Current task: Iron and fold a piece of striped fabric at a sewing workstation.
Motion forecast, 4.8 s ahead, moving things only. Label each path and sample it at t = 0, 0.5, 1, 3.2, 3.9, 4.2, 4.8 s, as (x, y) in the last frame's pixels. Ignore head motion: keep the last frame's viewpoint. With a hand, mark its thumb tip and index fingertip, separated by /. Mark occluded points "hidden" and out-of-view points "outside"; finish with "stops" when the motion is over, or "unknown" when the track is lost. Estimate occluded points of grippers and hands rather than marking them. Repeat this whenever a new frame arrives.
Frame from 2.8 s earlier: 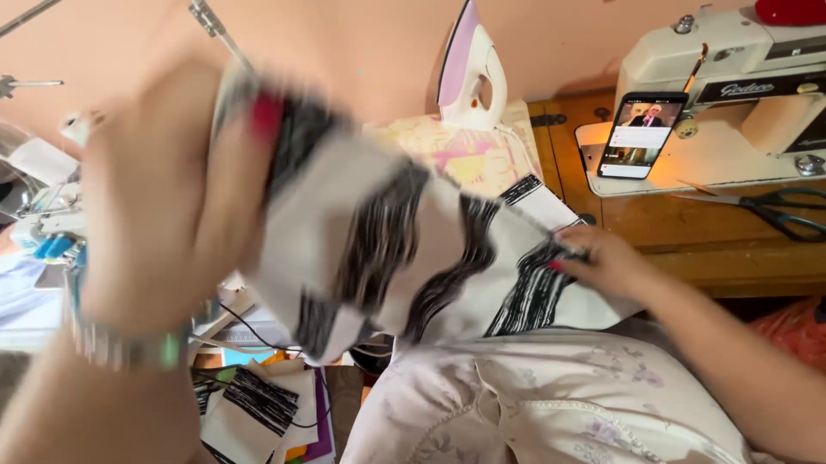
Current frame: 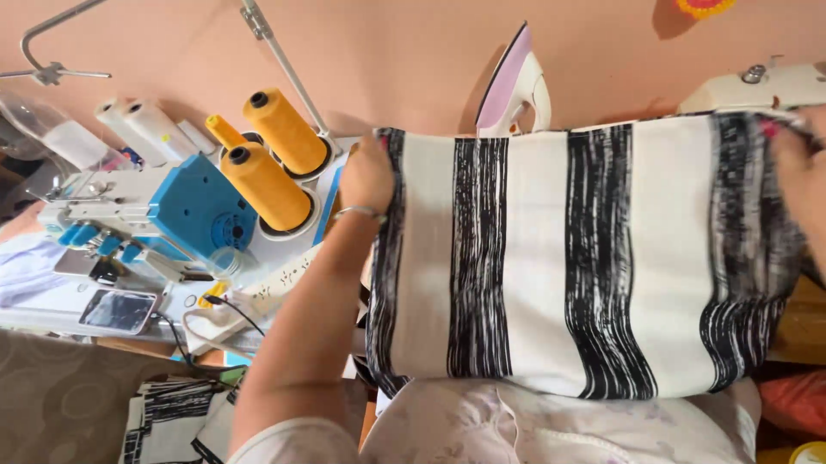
black and white striped fabric: (568, 258) (524, 259) (506, 256) (498, 287) (452, 256) (449, 255) (485, 296)
white and lilac iron: (515, 90) (515, 90) (512, 99) (600, 248) (437, 167) (429, 181) (405, 276)
left hand: (378, 143)/(375, 150) (413, 200)/(396, 158) (407, 204)/(394, 183) (402, 240)/(374, 211) (386, 263)/(370, 232) (378, 284)/(369, 259) (389, 326)/(389, 328)
right hand: (779, 132)/(793, 117) (568, 266)/(572, 252) (529, 129)/(545, 119) (576, 219)/(604, 183) (414, 155)/(447, 144) (407, 168)/(442, 164) (390, 270)/(421, 255)

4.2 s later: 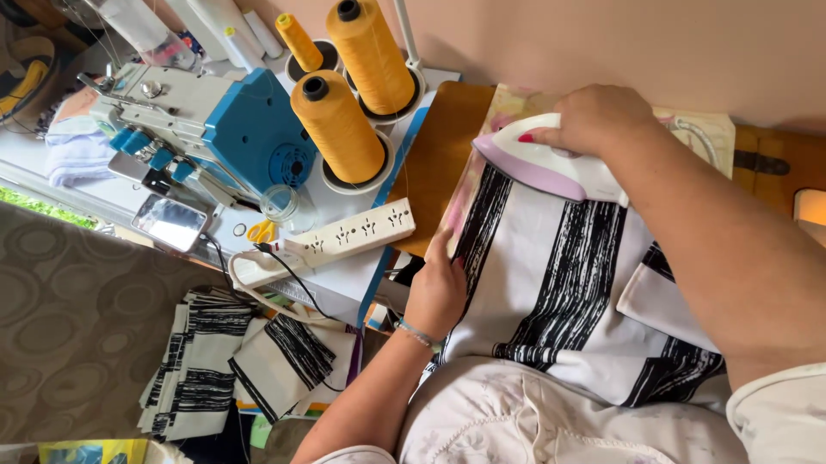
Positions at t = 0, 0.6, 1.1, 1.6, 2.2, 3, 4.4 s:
black and white striped fabric: (568, 277) (593, 333) (570, 280) (583, 309) (612, 298) stops
white and lilac iron: (552, 164) (507, 289) (557, 160) (521, 239) (535, 186) (616, 236) (553, 167)
left hand: (453, 265)/(449, 234) (454, 310)/(452, 311) (442, 308)/(451, 309) (445, 313)/(439, 328) (470, 282)/(464, 269) (480, 205)/(487, 184) (477, 228)/(489, 211)
right hand: (526, 138)/(570, 141) (487, 272)/(522, 257) (536, 134)/(578, 125) (487, 228)/(524, 214) (507, 162)/(541, 150) (586, 221)/(611, 206) (521, 153)/(551, 128)

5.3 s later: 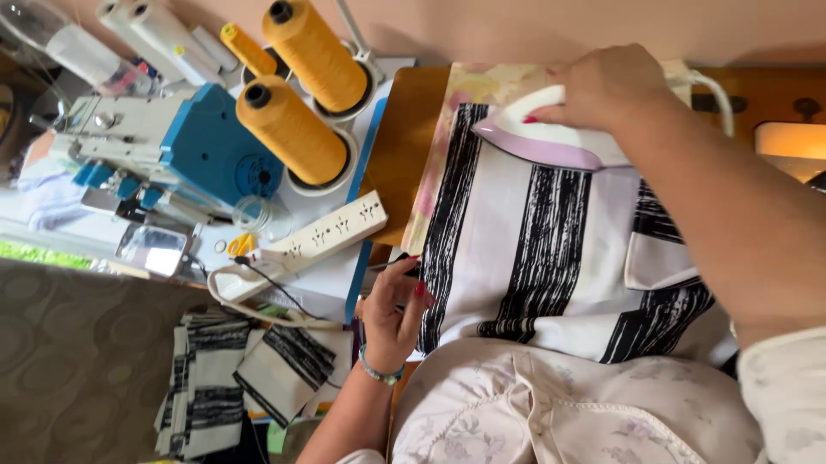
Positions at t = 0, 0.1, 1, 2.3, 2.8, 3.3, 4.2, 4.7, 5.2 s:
white and lilac iron: (549, 133) (518, 138) (511, 118) (474, 240) (574, 129) (576, 274) outside outside outside
left hand: (417, 287)/(415, 263) (420, 284)/(418, 259) (491, 246)/(491, 251) (532, 366)/(525, 368) (505, 321)/(499, 338) (464, 283)/(472, 301) (513, 295)/(508, 320) (503, 298)/(499, 317) (499, 277)/(495, 277)
right hand: (525, 122)/(552, 90) (492, 126)/(512, 94) (487, 97)/(523, 86) (447, 232)/(481, 208) (537, 119)/(563, 84) (551, 265)/(584, 245) outside outside outside

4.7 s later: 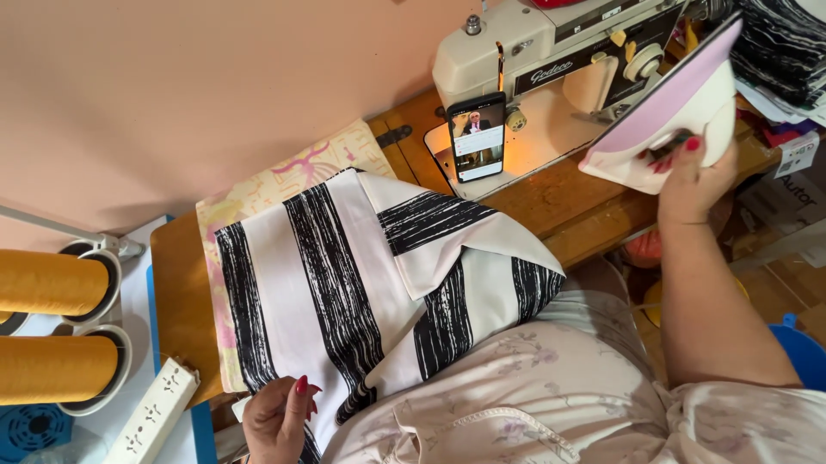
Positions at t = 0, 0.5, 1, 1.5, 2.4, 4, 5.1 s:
black and white striped fabric: (374, 284) (374, 284) (389, 282) (391, 290) (328, 288) (311, 284) (311, 284)
white and lilac iron: (669, 119) (551, 210) (551, 210) (551, 210) (551, 210) (479, 269) (241, 165)
left hand: (306, 382)/(319, 398) (289, 368)/(291, 368) (253, 284)/(224, 287) (221, 277)/(227, 251) (26, 278)/(5, 227) (288, 320)/(268, 296) (271, 325)/(258, 295)
right hand: (695, 139)/(702, 131) (672, 168)/(668, 165) (472, 263)/(452, 231) (476, 235)/(461, 226) (379, 135)/(393, 145) (532, 236)/(554, 189) (284, 157)/(306, 122)

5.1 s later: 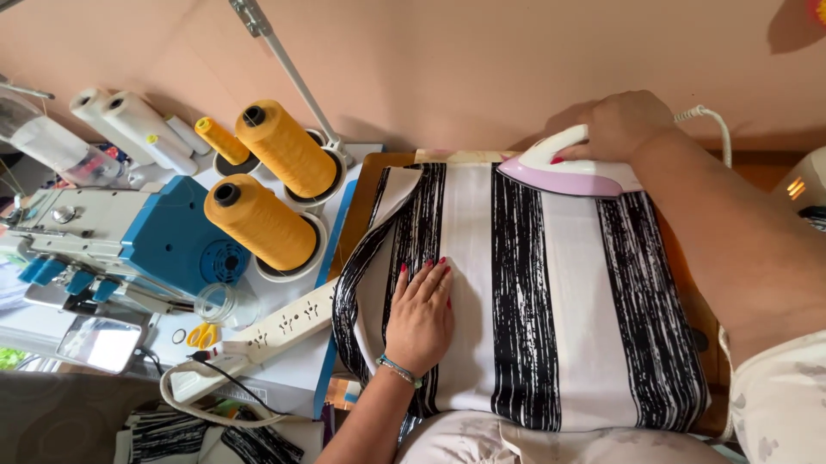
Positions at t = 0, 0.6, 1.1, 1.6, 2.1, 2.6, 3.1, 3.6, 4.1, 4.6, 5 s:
white and lilac iron: (574, 168) (519, 183) (564, 347) (579, 222) (545, 170) (564, 178) (521, 320) (514, 162) (556, 204) (646, 420) outside
left hand: (447, 304)/(453, 271) (445, 301)/(450, 267) (435, 303)/(442, 264) (442, 298)/(443, 263) (446, 294)/(447, 261) (442, 293)/(442, 261) (431, 295)/(417, 254) (461, 301)/(426, 255) (455, 300)/(434, 258) (436, 301)/(433, 261) (436, 308)/(434, 267)
right hand: (550, 161)/(582, 136) (496, 177)/(519, 153) (556, 354)/(591, 324) (557, 212)/(606, 194) (529, 165)/(540, 133) (546, 171)/(582, 152) (518, 314)/(551, 294) (491, 152)/(525, 128) (524, 189)/(562, 169) (587, 392)/(631, 366) outside

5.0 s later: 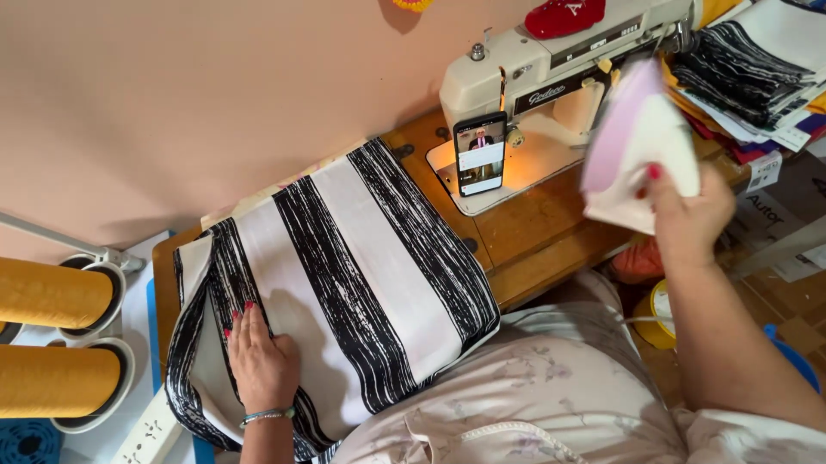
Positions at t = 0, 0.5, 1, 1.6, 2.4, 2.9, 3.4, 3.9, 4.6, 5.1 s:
white and lilac iron: (639, 152) (592, 151) stops
black smartphone with lit screen: (480, 155) (480, 155) (480, 155) (473, 162) (447, 217) (442, 230) (443, 229) (424, 231) outside outside
left hand: (273, 341)/(253, 308) (271, 344)/(249, 311) (268, 345)/(248, 312) (444, 209)/(427, 168) (415, 209)/(383, 169) (432, 198)/(415, 184) (438, 201)/(415, 181) (359, 230)/(376, 202) (341, 256)/(333, 238) (338, 193)/(334, 167)
right hand: (645, 174)/(664, 171) (685, 175)/(708, 161) (528, 163)/(536, 153) (498, 172)/(492, 170) (481, 210)/(462, 213) (471, 218)/(451, 224) (472, 219)/(453, 227) (488, 205)/(476, 221) outside outside

